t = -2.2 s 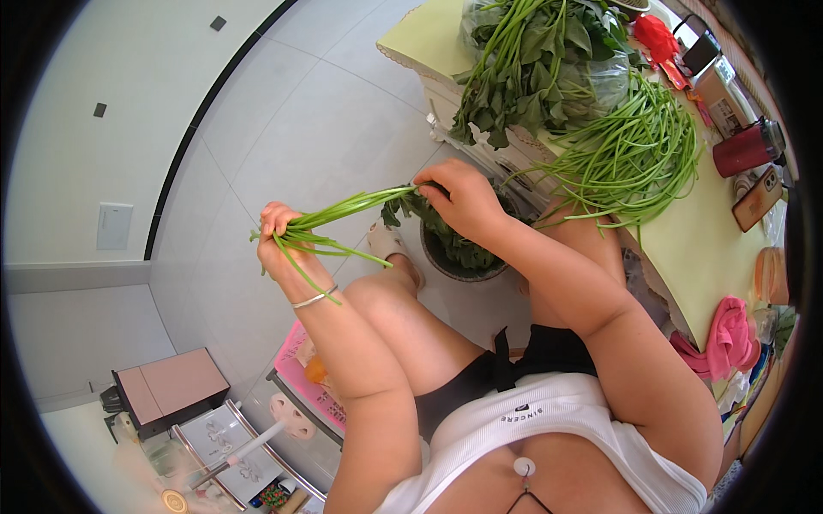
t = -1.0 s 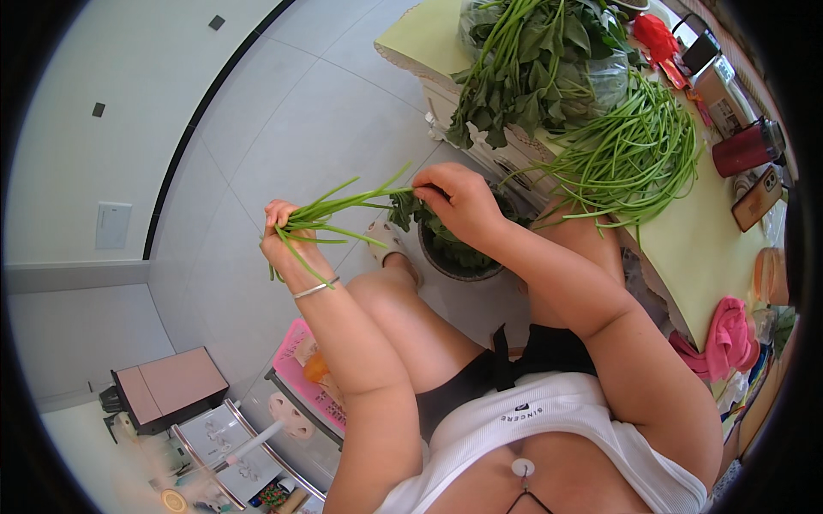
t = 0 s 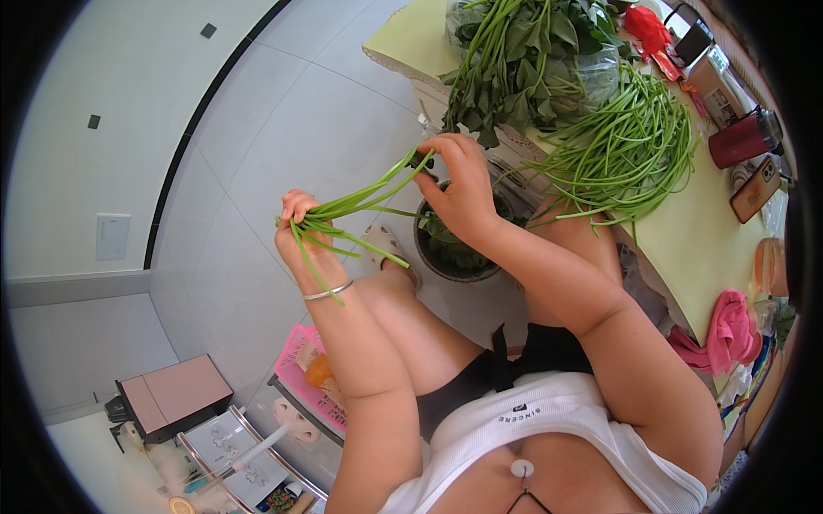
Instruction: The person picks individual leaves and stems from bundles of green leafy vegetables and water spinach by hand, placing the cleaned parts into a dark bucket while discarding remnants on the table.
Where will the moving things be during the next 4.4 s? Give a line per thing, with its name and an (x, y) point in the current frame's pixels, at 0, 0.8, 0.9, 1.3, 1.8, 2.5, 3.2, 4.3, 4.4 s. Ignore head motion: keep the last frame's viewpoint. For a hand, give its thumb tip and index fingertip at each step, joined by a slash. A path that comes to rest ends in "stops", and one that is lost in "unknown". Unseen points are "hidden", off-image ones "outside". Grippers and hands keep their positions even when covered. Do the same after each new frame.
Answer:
bunch of green vegetable stems: (327, 212) (324, 216) (324, 217) (327, 220) (324, 214) (315, 215) (281, 245) (465, 177) (477, 179)
left hand: (285, 200)/(281, 203) (283, 200)/(280, 200) (283, 200)/(280, 200) (286, 196)/(283, 197) (287, 201)/(281, 199) (273, 206)/(267, 206) (231, 243)/(231, 246) (424, 190)/(429, 171) (440, 189)/(448, 171)
right hand: (422, 177)/(427, 149) (434, 187)/(417, 171) (433, 184)/(420, 169) (427, 190)/(418, 176) (426, 173)/(423, 178) (411, 219)/(403, 206) (418, 207)/(420, 207) (416, 236)/(411, 232) (407, 235)/(401, 232)

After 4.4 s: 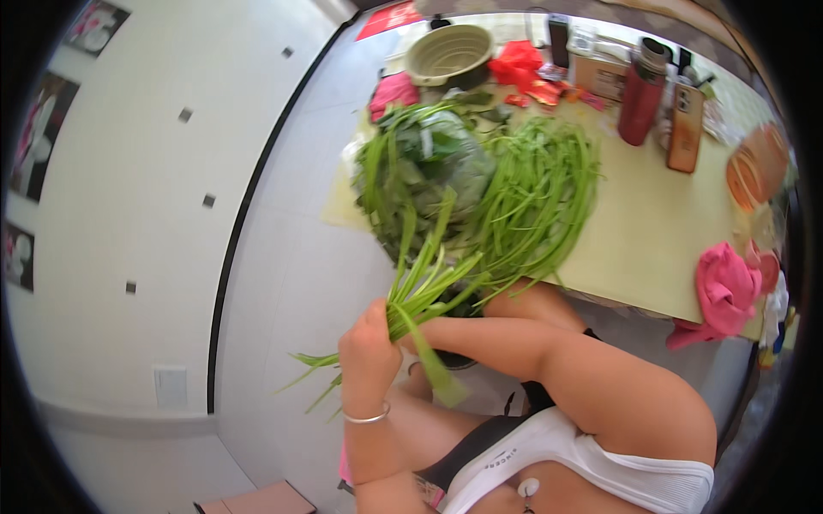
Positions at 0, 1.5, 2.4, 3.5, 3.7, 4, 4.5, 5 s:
bunch of green vegetable stems: (404, 308) (550, 206) hidden hidden hidden hidden hidden hidden
bunch of leafy green stems: (373, 180) (373, 180) (378, 187) (382, 162) (378, 162) (345, 160) (274, 187) (292, 331)
left hand: (381, 325)/(381, 312) (568, 197)/(551, 176) (380, 198)/(368, 199) (390, 152)/(386, 155) (389, 154)/(385, 156) (349, 117)/(355, 120) (249, 120)/(261, 129) (240, 303)/(265, 301)
right hand: (407, 348)/(403, 346) (393, 338)/(383, 335) (404, 345)/(406, 341) (402, 339)/(399, 340) (400, 341)/(400, 339) (402, 338)/(401, 339) (403, 342)/(404, 339) (395, 314)/(387, 306)

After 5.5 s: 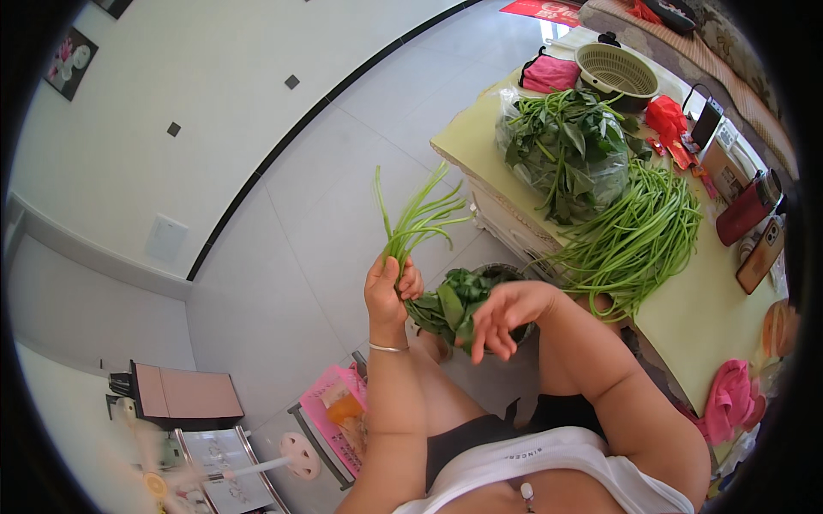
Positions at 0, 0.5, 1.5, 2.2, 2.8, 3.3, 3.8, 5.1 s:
bunch of leafy green stems: (403, 276) (453, 272) (423, 272) (456, 282) (415, 275) (428, 277) (410, 285) (450, 285)
left hand: (389, 255)/(410, 262) (460, 271)/(451, 272) (430, 266)/(423, 267) (452, 285)/(447, 280) (415, 274)/(409, 274) (428, 273)/(422, 273) (419, 283)/(412, 284) (452, 286)/(443, 289)
right hand: (505, 318)/(474, 337) (485, 244)/(486, 246) (478, 278)/(484, 271) (508, 220)/(507, 214) (490, 255)/(493, 259) (504, 226)/(498, 231) (493, 239)/(483, 217) (492, 231)/(488, 237)

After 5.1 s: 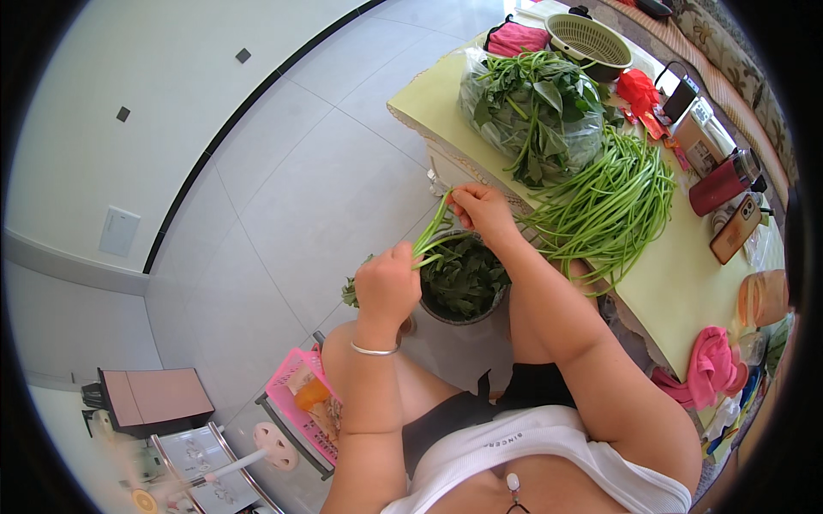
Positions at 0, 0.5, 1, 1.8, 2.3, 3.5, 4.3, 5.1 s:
bunch of leafy green stems: (413, 256) (403, 250) (422, 231) (415, 244) (335, 259) (422, 247) (428, 250) (393, 252)
left hand: (416, 257)/(406, 260) (411, 240)/(404, 241) (429, 231)/(422, 225) (393, 219)/(403, 212) (297, 235)/(303, 232) (429, 242)/(442, 237) (431, 239)/(443, 237) (379, 227)/(382, 219)
right hand: (455, 196)/(451, 203) (475, 189)/(456, 180) (439, 221)/(441, 212) (447, 216)/(441, 221) (458, 217)/(459, 216) (448, 209)/(439, 217) (446, 208)/(444, 223) (418, 256)/(418, 252)

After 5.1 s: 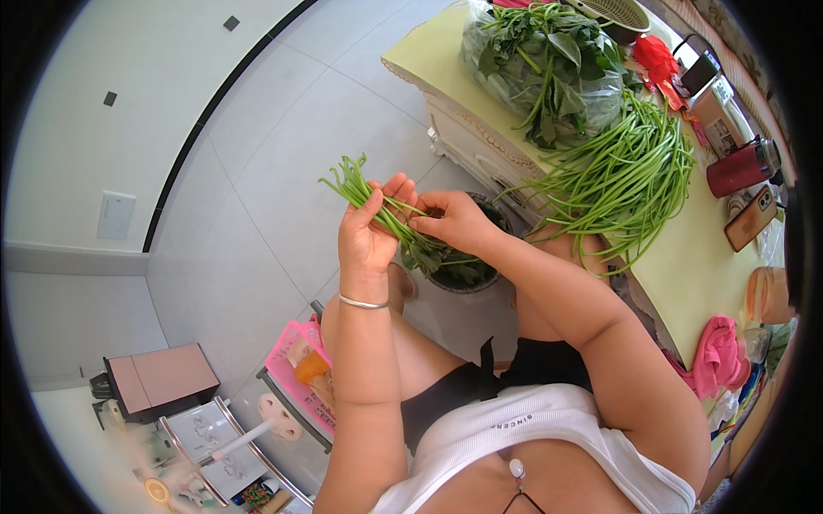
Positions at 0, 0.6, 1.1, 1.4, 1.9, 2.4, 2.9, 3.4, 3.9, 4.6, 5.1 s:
bunch of leafy green stems: (388, 220) (388, 223) (340, 234) (332, 237) (347, 226) (348, 211) (350, 216) (337, 225) (341, 222) (373, 212) (369, 213)
left hand: (372, 192)/(375, 184) (367, 189)/(372, 190) (313, 202)/(317, 203) (295, 207)/(299, 207) (307, 195)/(312, 195) (308, 194)/(312, 190) (309, 194)/(315, 191) (294, 201)/(300, 202) (300, 202)/(305, 202) (339, 186)/(350, 187) (325, 191)/(334, 192)
right hand: (416, 223)/(416, 218) (424, 209)/(426, 204) (428, 209)/(429, 204) (427, 215)/(429, 219) (444, 227)/(436, 216) (437, 213)/(435, 213) (429, 203)/(422, 209) (426, 209)/(423, 217) (431, 187)/(429, 184) (423, 205)/(424, 199) (424, 207)/(424, 200)

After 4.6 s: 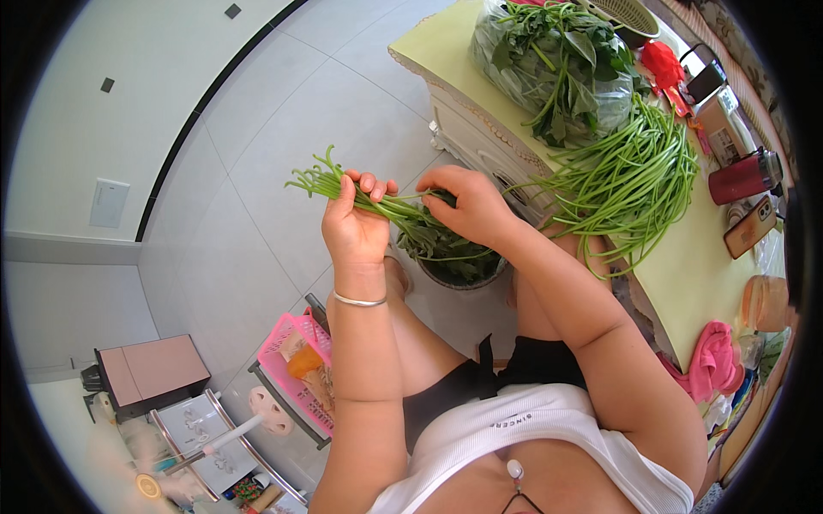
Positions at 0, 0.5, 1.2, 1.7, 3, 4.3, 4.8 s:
bunch of leafy green stems: (375, 204) (371, 205) (379, 207) (374, 203) (341, 214) (336, 221) (330, 227)
left hand: (341, 176)/(352, 178) (326, 180)/(335, 182) (347, 178)/(358, 185) (330, 183)/(340, 186) (282, 196)/(291, 200) (289, 198)/(300, 198) (280, 202)/(283, 204)
right hand: (428, 199)/(429, 192) (428, 200)/(428, 194) (434, 182)/(436, 176) (413, 218)/(414, 203) (438, 214)/(438, 211) (438, 189)/(439, 189) (409, 211)/(404, 199)

